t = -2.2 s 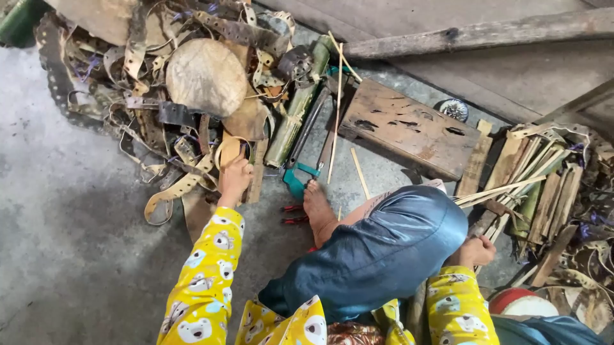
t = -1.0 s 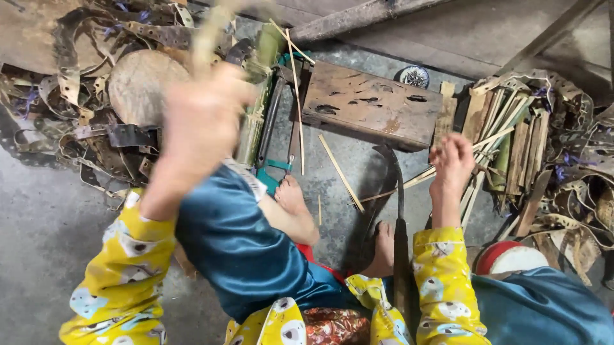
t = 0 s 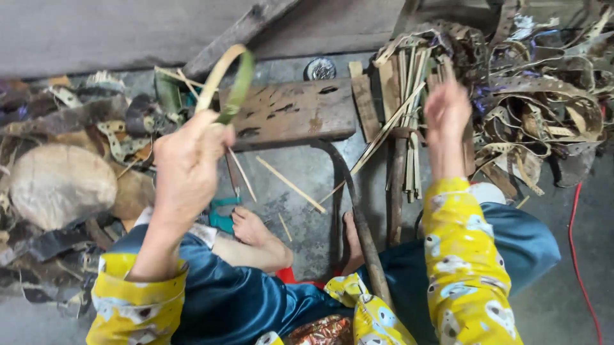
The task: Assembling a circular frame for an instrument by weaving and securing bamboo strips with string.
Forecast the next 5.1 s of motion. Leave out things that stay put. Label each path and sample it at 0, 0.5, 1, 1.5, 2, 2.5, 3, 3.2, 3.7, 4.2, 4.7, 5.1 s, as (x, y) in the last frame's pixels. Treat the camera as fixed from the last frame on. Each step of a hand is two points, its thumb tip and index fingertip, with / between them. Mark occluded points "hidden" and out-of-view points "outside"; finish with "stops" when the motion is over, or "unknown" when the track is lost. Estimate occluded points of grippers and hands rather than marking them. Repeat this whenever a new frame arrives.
green bamboo hoop: (225, 84) (232, 95) (230, 96) (227, 94) (204, 91) (190, 90) (177, 94) (170, 96) (167, 94) (144, 96) (82, 125) (112, 150)
long-handled curved billhook: (363, 230) (363, 230) (363, 230) (363, 230) (363, 230) (363, 230) (363, 230) (363, 230) (363, 230) (360, 222) (345, 221) (280, 267)
flat pale bamboo strip: (391, 125) (391, 125) (391, 125) (391, 125) (391, 125) (391, 125) (387, 124) (394, 112) (387, 112) (356, 140) stops
left hand: (221, 126)/(233, 148) (220, 126)/(234, 154) (218, 127)/(233, 155) (216, 136)/(225, 152) (194, 132)/(203, 147) (180, 131)/(192, 149) (170, 140)/(185, 154) (165, 142)/(180, 154) (161, 142)/(177, 155) (142, 144)/(161, 160) (79, 175)/(113, 187) (126, 249)/(122, 272)
right hand: (457, 79)/(446, 87) (367, 173)/(368, 176) (365, 167)/(366, 170) (378, 186)/(383, 188) (401, 196)/(399, 203) (394, 195)/(405, 193) (361, 154)/(354, 154) (371, 153)/(368, 147) (380, 158)/(388, 144) (354, 175)/(345, 188) (351, 177)/(351, 178) (318, 177)/(315, 170)

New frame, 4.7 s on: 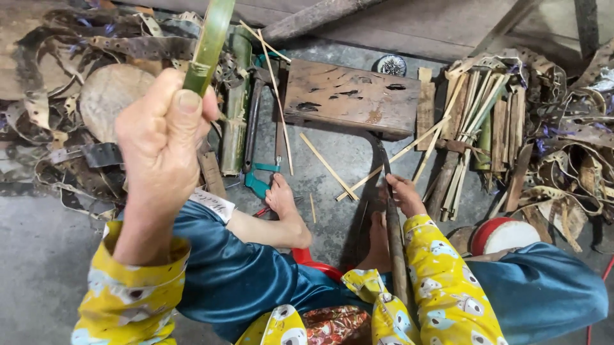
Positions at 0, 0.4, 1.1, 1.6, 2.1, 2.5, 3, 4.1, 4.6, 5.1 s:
green bamboo hoop: (211, 43) (239, 75) (401, 192) (357, 171) (116, 160) (53, 218) (30, 246) outside (246, 63) (345, 115)
long-handled curved billhook: (392, 216) (373, 205) stops
thin bamboo sliver: (178, 111) (178, 111) (178, 111) (178, 111) (178, 111) (178, 111) (182, 135) (315, 114) (308, 118) (308, 118)
left hand: (197, 93)/(214, 115) (222, 178)/(215, 198) (385, 260)/(397, 252) (350, 238)/(350, 236) (158, 183)/(154, 180) (113, 244)/(92, 232) (75, 260)/(93, 252) (36, 281)/(40, 265) (266, 129)/(261, 121) (343, 162)/(331, 168)
right hand: (389, 176)/(387, 178) (359, 167)/(357, 159) unknown

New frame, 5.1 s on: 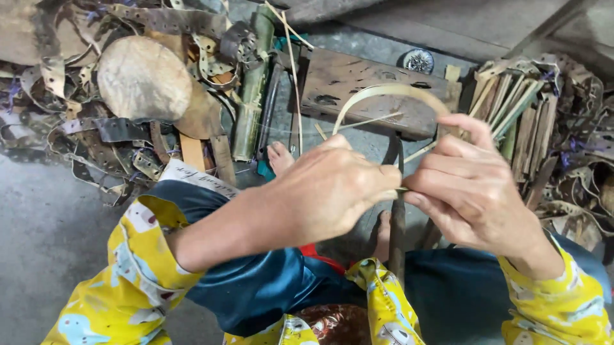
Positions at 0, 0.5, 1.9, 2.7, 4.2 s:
green bamboo hoop: (395, 139) (369, 147) (359, 72) (346, 65) (453, 148)
long-handled curved billhook: (397, 225) (397, 225) outside (451, 223) hidden
left hand: (388, 194)/(372, 200) (370, 182)/(366, 183) (322, 124)/(334, 120) (305, 115)/(312, 117) (396, 182)/(403, 198)
right hand: (401, 191)/(409, 194) (393, 190)/(384, 168) (587, 259)/(604, 230) (422, 255)/(435, 249) outside

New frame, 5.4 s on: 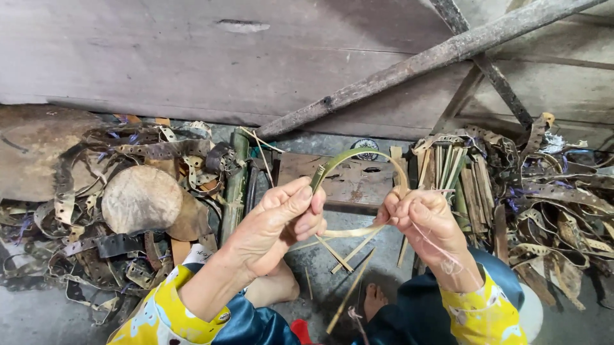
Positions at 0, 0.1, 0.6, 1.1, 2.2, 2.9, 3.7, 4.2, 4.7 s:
green bamboo hoop: (360, 192) (364, 193) (349, 174) (356, 167) (369, 181) (366, 183) (361, 184) (365, 185) (391, 175)
thin pink string: (436, 249) (442, 246) (398, 264) (384, 246) (397, 257) (396, 259) (394, 259) (398, 256) (417, 249)
short narrow bamboo stick: (350, 292) (360, 299) (349, 293) (339, 271) (359, 279) (361, 284) (360, 280) (353, 273) (348, 266)
left hand: (313, 184)/(321, 208) (314, 187)/(322, 212) (348, 209)/(341, 229) (352, 206)/(354, 209) (354, 227)/(364, 219) (349, 230)/(359, 225) (348, 229)/(356, 226) (351, 229)/(358, 229) (352, 225)/(364, 196)
right hand: (411, 203)/(400, 214) (416, 201)/(404, 214) (417, 176)/(411, 174) (363, 216)/(361, 196) (382, 232)/(383, 222) (378, 233)/(382, 227) (375, 234)/(378, 228) (380, 236)/(380, 225) (398, 220)/(400, 215)

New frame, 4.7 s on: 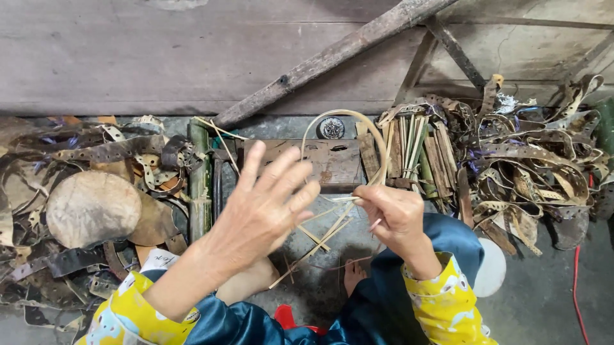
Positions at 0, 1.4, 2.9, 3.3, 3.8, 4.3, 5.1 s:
green bamboo hoop: (343, 154) (329, 167) (312, 166) (291, 154) (308, 168) (290, 155) (293, 165)
thin pink string: (374, 226) (362, 237) (356, 230) (338, 190) (320, 193) (307, 196) (309, 194)
short narrow bamboo stick: (309, 254) (300, 256) (311, 241) (299, 256) (307, 239) stops
left hand: (308, 211)/(315, 180) (318, 211)/(324, 196) (311, 209)/(314, 209) (294, 183)/(299, 201) (317, 203)/(318, 213) (304, 194)/(300, 202) (300, 199)/(301, 193)
right hand: (356, 199)/(357, 194) (347, 212)/(344, 206) (336, 206)/(330, 193) (351, 178)/(346, 175) (324, 175)/(322, 176) (313, 191)/(311, 190) (317, 187)/(319, 194)

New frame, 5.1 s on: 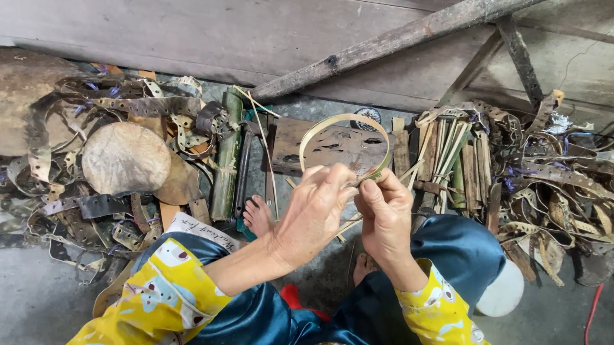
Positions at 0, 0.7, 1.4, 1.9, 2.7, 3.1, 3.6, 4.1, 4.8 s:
green bamboo hoop: (345, 150) (329, 157) (358, 187) (360, 187) (353, 176) (323, 172) (329, 173) (328, 175) (334, 195)
thin pink string: (357, 184) (354, 196) (350, 220) (353, 224) (348, 212) (338, 197) (326, 178) (323, 171) (340, 203)
left hand: (350, 188)/(353, 182) (334, 189)/(349, 188) (349, 244)/(346, 237) (355, 255)/(355, 244) (350, 242)/(365, 223) (321, 217)/(337, 204) (320, 178)/(332, 172) (319, 181)/(327, 192) (329, 205)/(343, 200)
right hand: (366, 177)/(364, 185) (367, 194)/(361, 198) (354, 220)/(377, 224) (364, 215)/(373, 221) (366, 213)/(365, 215) (386, 100)/(359, 62) (328, 199)/(321, 188) (341, 176)/(342, 186) (339, 186)/(353, 210)

